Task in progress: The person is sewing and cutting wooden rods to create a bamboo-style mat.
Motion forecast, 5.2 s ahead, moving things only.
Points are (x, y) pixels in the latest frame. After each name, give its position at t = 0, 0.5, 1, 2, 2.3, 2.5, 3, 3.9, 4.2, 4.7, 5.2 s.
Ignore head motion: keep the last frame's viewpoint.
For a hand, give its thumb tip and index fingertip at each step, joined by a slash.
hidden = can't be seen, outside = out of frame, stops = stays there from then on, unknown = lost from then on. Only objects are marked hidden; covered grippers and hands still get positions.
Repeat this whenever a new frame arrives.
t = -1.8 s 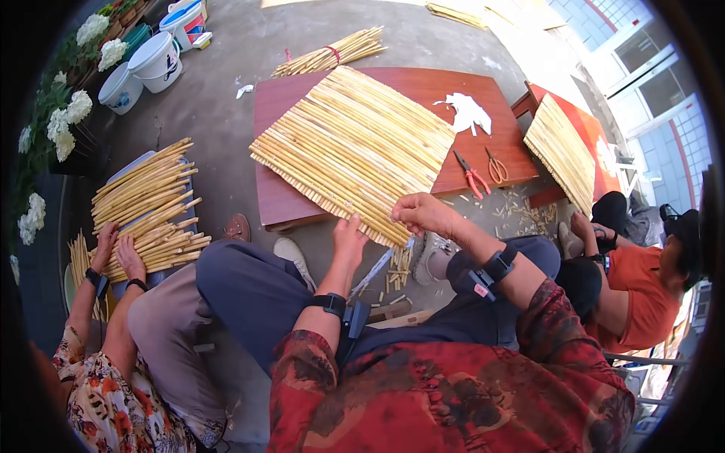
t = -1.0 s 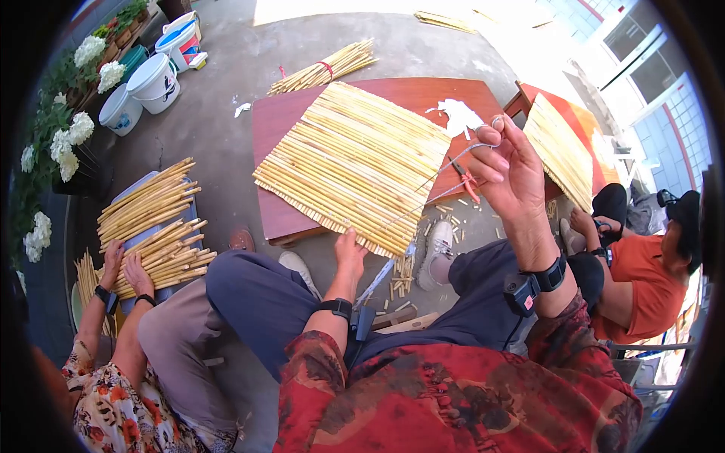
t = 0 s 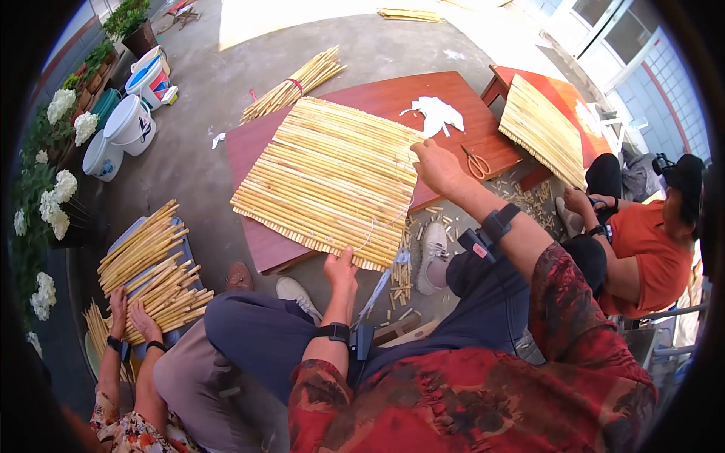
curved needle with white string: (406, 153) (381, 182) (371, 220) (336, 236) (373, 239) (419, 233) (417, 245) (393, 243) (407, 228) (431, 262) (421, 257)
left hand: (343, 252)/(340, 249) (339, 251)/(337, 248) (339, 249)/(336, 245) (334, 248)/(335, 243) (330, 244)/(328, 238) (327, 248)/(325, 246) (399, 273)/(391, 246) (293, 278)/(301, 277) (307, 275)/(305, 270) (433, 268)/(433, 250) (405, 258)/(411, 256)
right hand: (407, 174)/(408, 162) (359, 253)/(359, 249) (366, 261)/(371, 265) (338, 264)/(344, 266) (388, 232)/(395, 240) (432, 231)/(440, 234) (438, 259)/(437, 260) (480, 215)/(483, 217) (494, 200)/(494, 200) (443, 266)/(444, 256) (420, 256)/(412, 249)

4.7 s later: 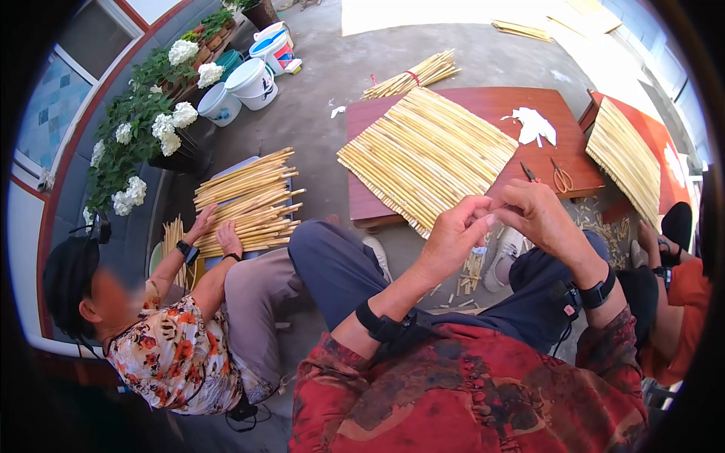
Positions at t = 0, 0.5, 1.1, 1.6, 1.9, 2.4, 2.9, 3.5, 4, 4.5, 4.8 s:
woven mat of wooden rods: (427, 155) (427, 155) (427, 155) (427, 158) (425, 156) (401, 144) (394, 143) (444, 159) stops
curved needle with white string: (489, 213) (482, 205) (553, 101) (518, 94) (499, 101) (421, 182) (388, 232) (414, 253) stops
left hand: (490, 220)/(494, 206) (470, 203)/(475, 204) (382, 209)/(383, 205) (425, 225)/(423, 227) (429, 221)/(426, 216) (401, 208)/(395, 195) (384, 251)/(376, 232) (402, 270)/(392, 247) (405, 270)/(395, 250) stops
right hand: (497, 216)/(500, 209) (481, 202)/(477, 197) (594, 54)/(588, 51) (577, 32)/(574, 29) (494, 120)/(491, 123) (429, 194)/(428, 191) (408, 241)/(402, 232) (432, 266)/(424, 250) (437, 267)/(428, 256) (441, 271)/(429, 255) (442, 274)/(429, 254)

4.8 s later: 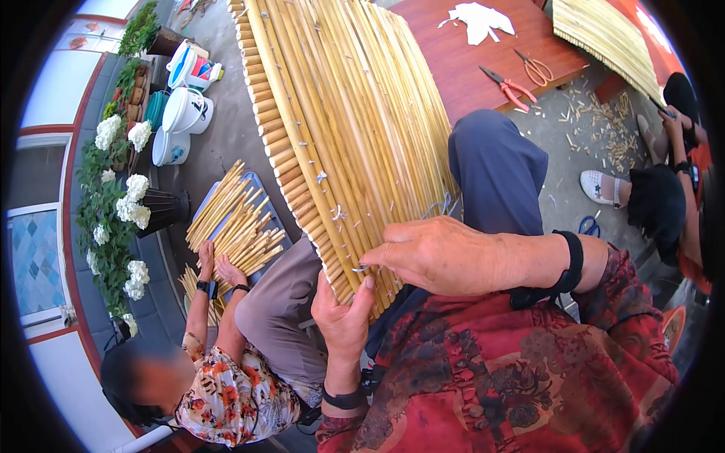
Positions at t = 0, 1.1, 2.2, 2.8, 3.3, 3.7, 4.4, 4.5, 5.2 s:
woven mat of wooden rods: (349, 138) (418, 125) (474, 116) (436, 89) (480, 98) (500, 85) (505, 91) (505, 93) (507, 83)
curved needle with white string: (360, 268) (434, 273) (462, 276) (441, 247) (445, 244) (459, 235) (467, 231) (465, 230) (474, 218)
left hand: (368, 279)/(344, 253) (417, 288)/(391, 251) (403, 292)/(396, 242) (400, 283)/(375, 263) (403, 280)/(389, 251) (408, 277)/(402, 243) (417, 277)/(417, 233) (417, 274)/(417, 230) (424, 262)/(420, 219)
right hand: (400, 278)/(375, 260) (463, 282)/(456, 266) (468, 207)/(456, 200) (452, 215)/(445, 209) (480, 261)/(467, 243) (489, 250)/(482, 227) (482, 259)/(473, 224) (485, 259)/(475, 224) (528, 228)/(505, 211)

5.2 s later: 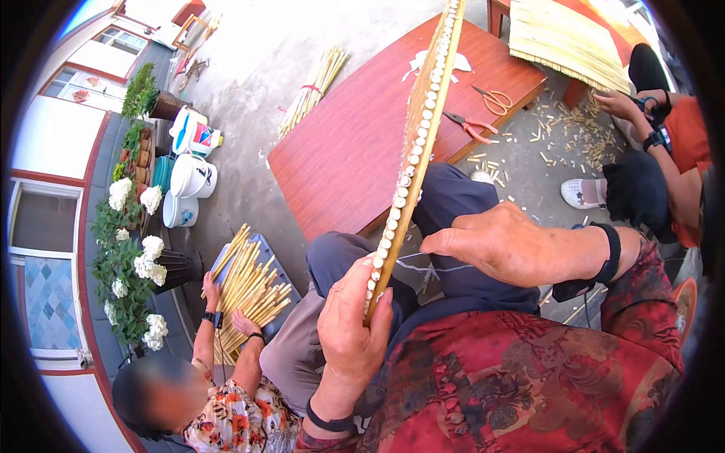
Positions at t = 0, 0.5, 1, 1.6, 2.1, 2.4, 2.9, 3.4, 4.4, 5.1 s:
woven mat of wooden rods: (419, 147) (415, 149) (414, 154) (406, 159) (393, 154) (382, 158) (423, 182) (437, 213) (453, 181) (445, 167)
curved needle with white string: (412, 256) (411, 260) (405, 266) (395, 267) (385, 264) (377, 265) (420, 266) hidden hidden hidden
left hand: (383, 294)/(366, 262) (381, 293)/(368, 265) (375, 299)/(366, 272) (370, 295)/(357, 265) (359, 294)/(346, 265) (358, 293)/(342, 266) (383, 305)/(365, 289) (417, 326)/(417, 315) (424, 303)/(427, 280) (413, 289)/(410, 265)
right hand: (464, 256)/(435, 247) (460, 262)/(434, 251) (451, 272)/(428, 258) (440, 269)/(425, 255) (424, 262)/(416, 253) (402, 263)/(395, 256) (442, 272)/(438, 272) (476, 292)/(465, 291) (468, 273)/(457, 285) (444, 259)/(430, 268)

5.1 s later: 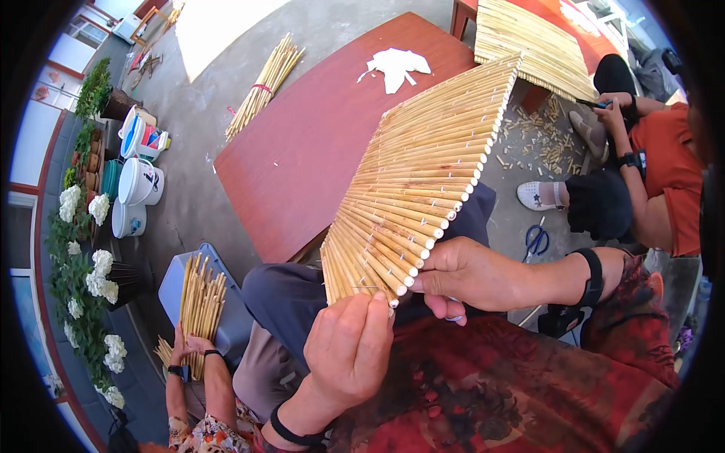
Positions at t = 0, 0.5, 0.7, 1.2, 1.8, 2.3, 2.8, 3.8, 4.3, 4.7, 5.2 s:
woven mat of wooden rods: (413, 183) (409, 175) (403, 177) (317, 161) (317, 168) (317, 162) (311, 168) stops
red-handled pliers: (426, 133) (426, 133) (426, 133) (426, 133) (426, 133) (426, 133) (420, 135) (364, 179) (365, 241) (376, 236) (373, 229)
left hand: (381, 313)/(379, 291) (392, 314)/(391, 298) (391, 316)/(389, 303) (318, 290)/(299, 274) (334, 255)/(337, 251) (323, 253)/(325, 248) (317, 254)/(321, 251) (334, 257)/(325, 245) (375, 251)/(381, 245) (388, 243)/(395, 237) (387, 235)/(392, 230)
right hand: (412, 280)/(396, 289) (454, 200)/(427, 224) (449, 194)/(421, 207) (358, 175)/(343, 170) (367, 189)/(370, 196) (453, 126)/(452, 124) (433, 138)/(437, 134) (381, 187)/(383, 181) (378, 233)/(381, 234) (383, 229)/(388, 228) (382, 221)/(387, 219)

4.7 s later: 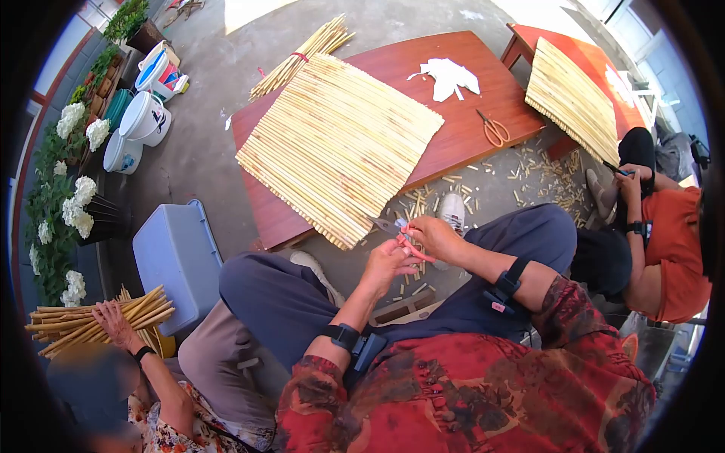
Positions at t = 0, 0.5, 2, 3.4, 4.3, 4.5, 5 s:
woven mat of wooden rods: (340, 144) (340, 144) (340, 144) (340, 144) (321, 150) (321, 154) (326, 149)
red-handled pliers: (400, 237) (400, 230) (392, 221) (387, 217) (352, 223) (348, 231) (317, 241)
left hand: (408, 247)/(413, 242) (407, 239)/(412, 235) (407, 232)/(412, 226) (396, 229)/(403, 224) (334, 227)/(334, 218) (331, 232)/(331, 223) (335, 233)/(337, 228)
right hand: (407, 232)/(409, 231) (406, 222)/(410, 222) (404, 222)/(405, 216) (401, 226)/(400, 211) (377, 236)/(375, 217) (371, 244)/(370, 226) (323, 255)/(315, 231)

